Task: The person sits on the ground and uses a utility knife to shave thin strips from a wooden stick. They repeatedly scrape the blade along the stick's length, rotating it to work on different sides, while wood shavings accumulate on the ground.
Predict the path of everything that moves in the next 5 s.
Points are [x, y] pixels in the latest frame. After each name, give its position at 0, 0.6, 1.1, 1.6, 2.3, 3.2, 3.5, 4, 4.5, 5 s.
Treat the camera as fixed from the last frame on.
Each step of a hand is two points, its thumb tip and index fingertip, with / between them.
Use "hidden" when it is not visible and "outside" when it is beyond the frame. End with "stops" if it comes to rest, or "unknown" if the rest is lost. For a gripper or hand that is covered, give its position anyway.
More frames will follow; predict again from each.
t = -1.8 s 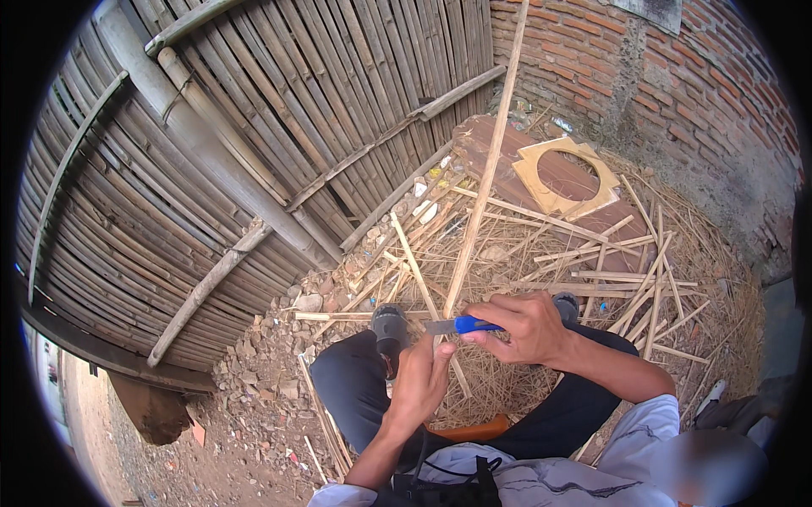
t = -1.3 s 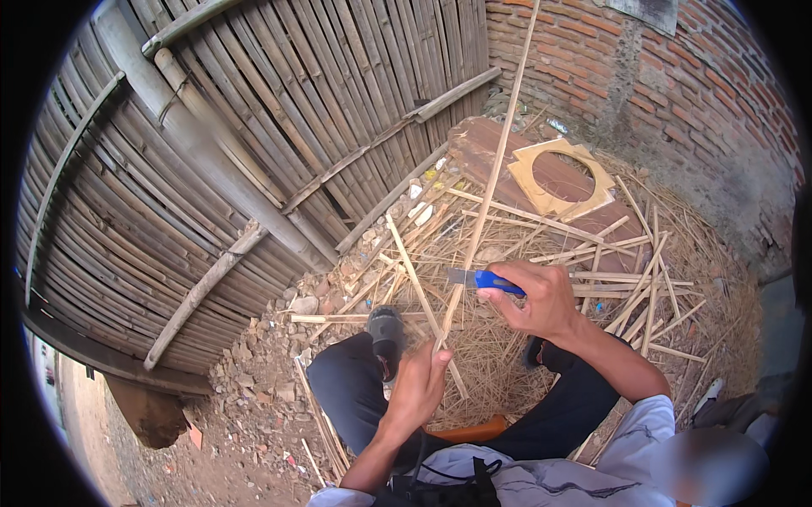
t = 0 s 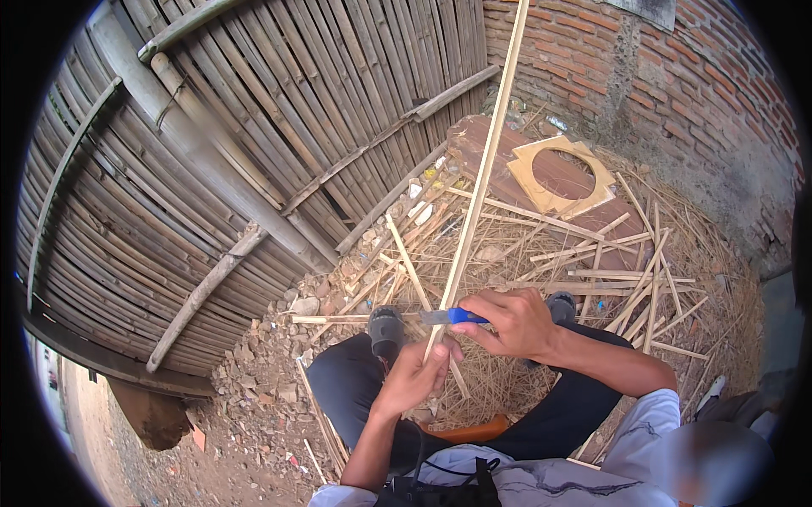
long bamboo strip: [482, 181] [494, 176] [505, 184] [509, 230] [488, 204] [500, 185] [483, 173] [485, 171] [495, 172] [497, 225]
blue utility knife: [458, 316] [468, 305] [489, 274] [564, 190] [515, 256] [475, 295] [458, 320] [461, 318] [481, 281] [530, 223]
left hand: [443, 340]/[453, 361] [444, 340]/[448, 349] [435, 356]/[438, 350] [404, 387]/[401, 394] [412, 365]/[415, 382] [437, 344]/[430, 349] [446, 336]/[427, 334] [441, 329]/[428, 335] [439, 331]/[425, 338] [409, 368]/[396, 375]
right hand: [457, 330]/[466, 310] [463, 320]/[473, 300] [485, 283]/[497, 267] [556, 191]/[560, 190] [507, 240]/[480, 247] [479, 299]/[480, 298] [457, 333]/[460, 315] [460, 331]/[465, 311] [476, 294]/[484, 276] [524, 231]/[531, 217]

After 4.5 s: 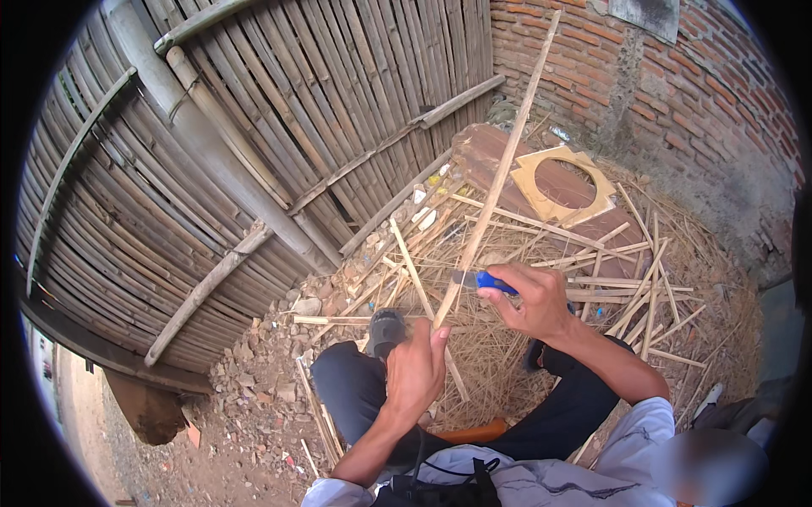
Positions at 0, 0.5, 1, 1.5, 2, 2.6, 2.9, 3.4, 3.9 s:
long bamboo strip: [501, 177] [502, 228] [492, 263] [482, 286] [450, 209] [481, 187] [479, 185] [495, 189] [497, 235]
blue utility knife: [486, 280] [534, 226] [585, 187] [627, 183] [566, 194] [459, 307] [459, 306] [481, 273] [540, 211]
left hand: [444, 329]/[430, 336] [414, 365]/[400, 373] [371, 390]/[358, 398] [356, 394]/[342, 401] [374, 353]/[391, 386] [453, 320]/[452, 346] [446, 314]/[451, 344] [444, 325]/[443, 358] [415, 368]/[407, 394]
right hand: [481, 292]/[489, 275] [527, 234]/[534, 221] [578, 184]/[581, 183] [622, 171]/[621, 172] [563, 200]/[561, 201] [460, 320]/[462, 302] [459, 319]/[462, 300] [477, 287]/[482, 270] [532, 213]/[538, 205]

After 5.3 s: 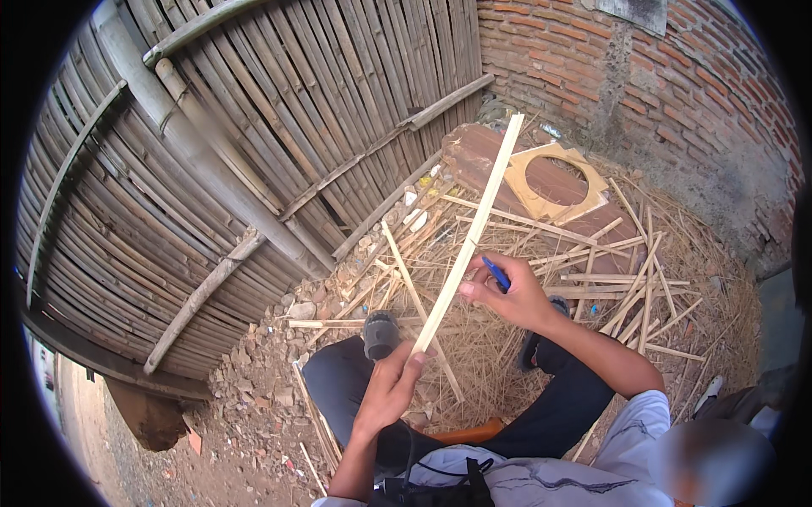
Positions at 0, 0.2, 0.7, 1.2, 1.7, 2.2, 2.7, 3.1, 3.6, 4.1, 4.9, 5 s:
long bamboo strip: [459, 269] [461, 262] [444, 256] [451, 274] [418, 281] [452, 252] [455, 260] [452, 293] [440, 290] [455, 255] [452, 289] [452, 298]
blue utility knife: [492, 269] [470, 288] [448, 310] [484, 255] [522, 222] [454, 298] [466, 284] [530, 209] [532, 215] [455, 300] [514, 221] [529, 210]
left hand: [419, 355]/[429, 352] [420, 349]/[427, 355] [419, 342]/[415, 351] [420, 351]/[416, 361] [388, 355]/[386, 369] [427, 332]/[418, 341] [425, 337]/[423, 352] [412, 365]/[406, 380] [407, 359]/[399, 372] [425, 333]/[421, 342] [417, 358]/[410, 367] [417, 364]/[408, 375]
right hand: [465, 285]/[468, 279] [465, 301]/[471, 286] [447, 324]/[453, 305] [481, 265]/[487, 249] [515, 225]/[521, 221] [452, 308]/[459, 293] [463, 291]/[469, 276] [523, 213]/[530, 207] [524, 219]/[530, 213] [453, 312]/[458, 296] [508, 225]/[515, 219] [523, 212]/[528, 206]

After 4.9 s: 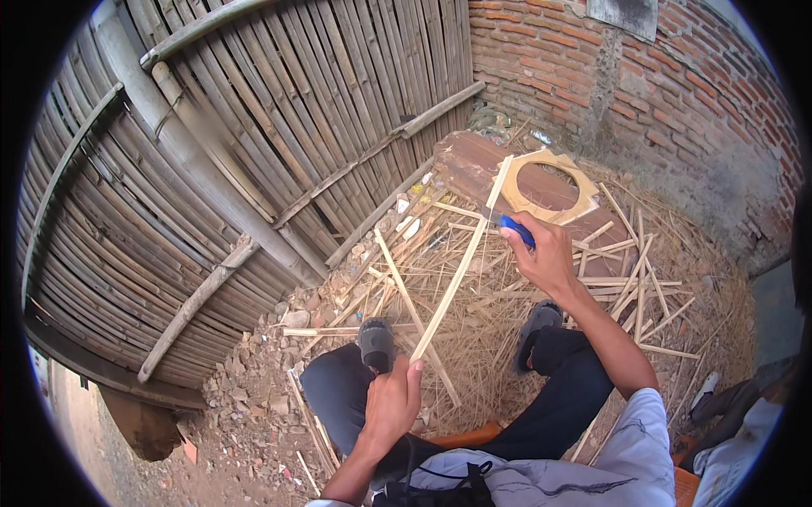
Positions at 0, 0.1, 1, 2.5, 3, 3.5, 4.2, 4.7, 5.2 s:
long bamboo strip: [449, 294] [449, 303] [443, 274] [431, 319] [448, 275] [444, 304] [420, 334] [449, 322] [435, 301]
blue utility knife: [510, 226] [524, 215] [455, 298] [551, 203] [454, 298] [489, 248] [549, 212] [536, 230] [466, 297]
left hand: [416, 362]/[409, 372] [416, 369]/[408, 380] [425, 336]/[414, 337] [399, 381]/[393, 400] [422, 337]/[423, 364] [419, 361]/[417, 372] [401, 377]/[383, 384] [432, 366]/[420, 359] [426, 343]/[423, 344]
right hand: [504, 230]/[510, 224] [518, 217]/[523, 212] [452, 309]/[459, 295] [546, 203]/[546, 204] [453, 312]/[462, 296] [482, 260]/[488, 249] [534, 208]/[535, 203] [503, 230]/[500, 232] [463, 308]/[470, 291]

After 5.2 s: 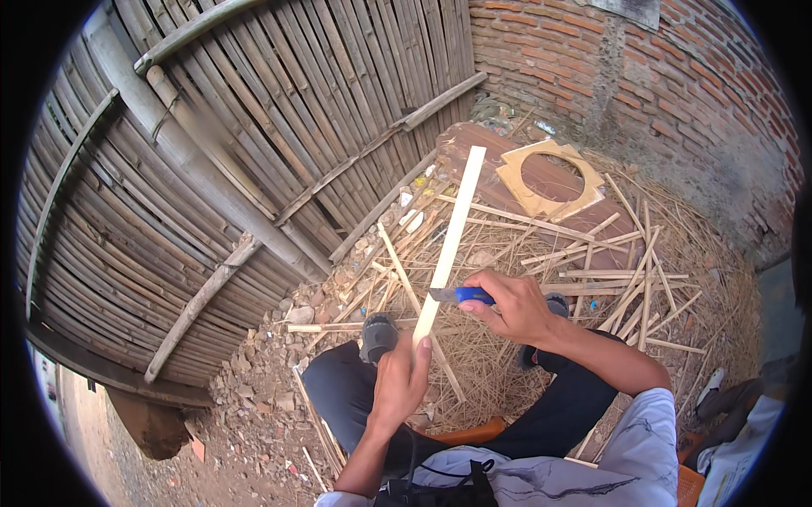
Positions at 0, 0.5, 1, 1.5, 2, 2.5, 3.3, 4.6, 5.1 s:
long bamboo strip: [434, 298] [433, 292] [429, 322] [417, 328] [433, 292] [436, 308] [437, 310] [389, 315] [312, 243]
blue utility knife: [464, 294] [446, 313] [482, 253] [513, 225] [451, 300] [482, 253] [470, 275] [531, 219] [508, 254]
left hand: [425, 341]/[423, 342] [427, 336]/[426, 333] [420, 356]/[419, 364] [410, 360]/[406, 370] [428, 329]/[419, 339] [426, 341]/[427, 356] [432, 335]/[428, 349] [406, 321]/[387, 319] [421, 262]/[400, 232]
right hand: [462, 306]/[469, 288] [446, 329]/[454, 308] [480, 263]/[489, 248] [506, 231]/[513, 222] [450, 313]/[459, 296] [476, 265]/[485, 252] [466, 286]/[476, 272] [519, 220]/[527, 202] [487, 269]/[492, 255]

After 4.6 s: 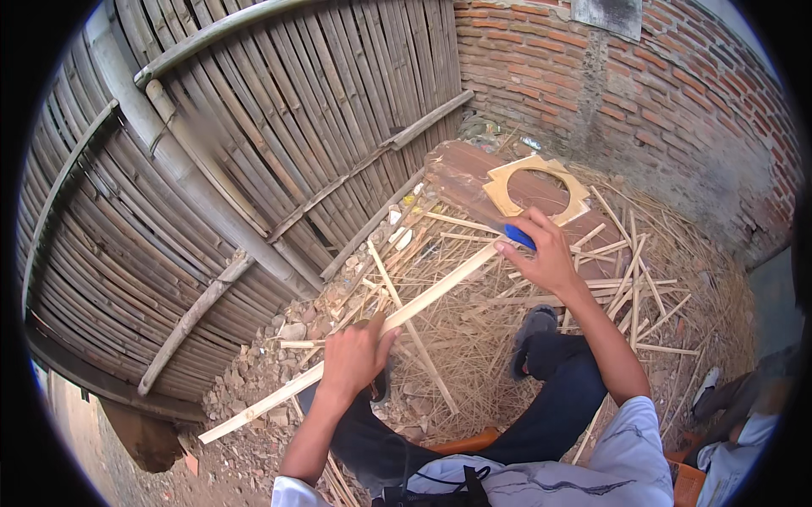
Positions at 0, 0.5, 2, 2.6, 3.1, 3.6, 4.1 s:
long bamboo strip: [381, 327] [307, 258] [471, 174] [515, 174] [496, 163] [493, 154] [495, 154]
blue utility knife: [515, 233] [495, 267] [519, 246] [527, 240] [496, 257] [467, 283] [477, 268]
left hand: [397, 333]/[379, 332] [411, 276]/[391, 247] [462, 315]/[465, 292] [481, 306]/[482, 308] [458, 294]/[464, 306] [454, 296]/[461, 297] [453, 293]/[454, 294]
right hand: [504, 234]/[512, 217] [475, 282]/[480, 269] [485, 256]/[479, 239] [486, 249]/[490, 230] [485, 266]/[488, 254] [465, 294]/[472, 277] [475, 277]/[483, 260]

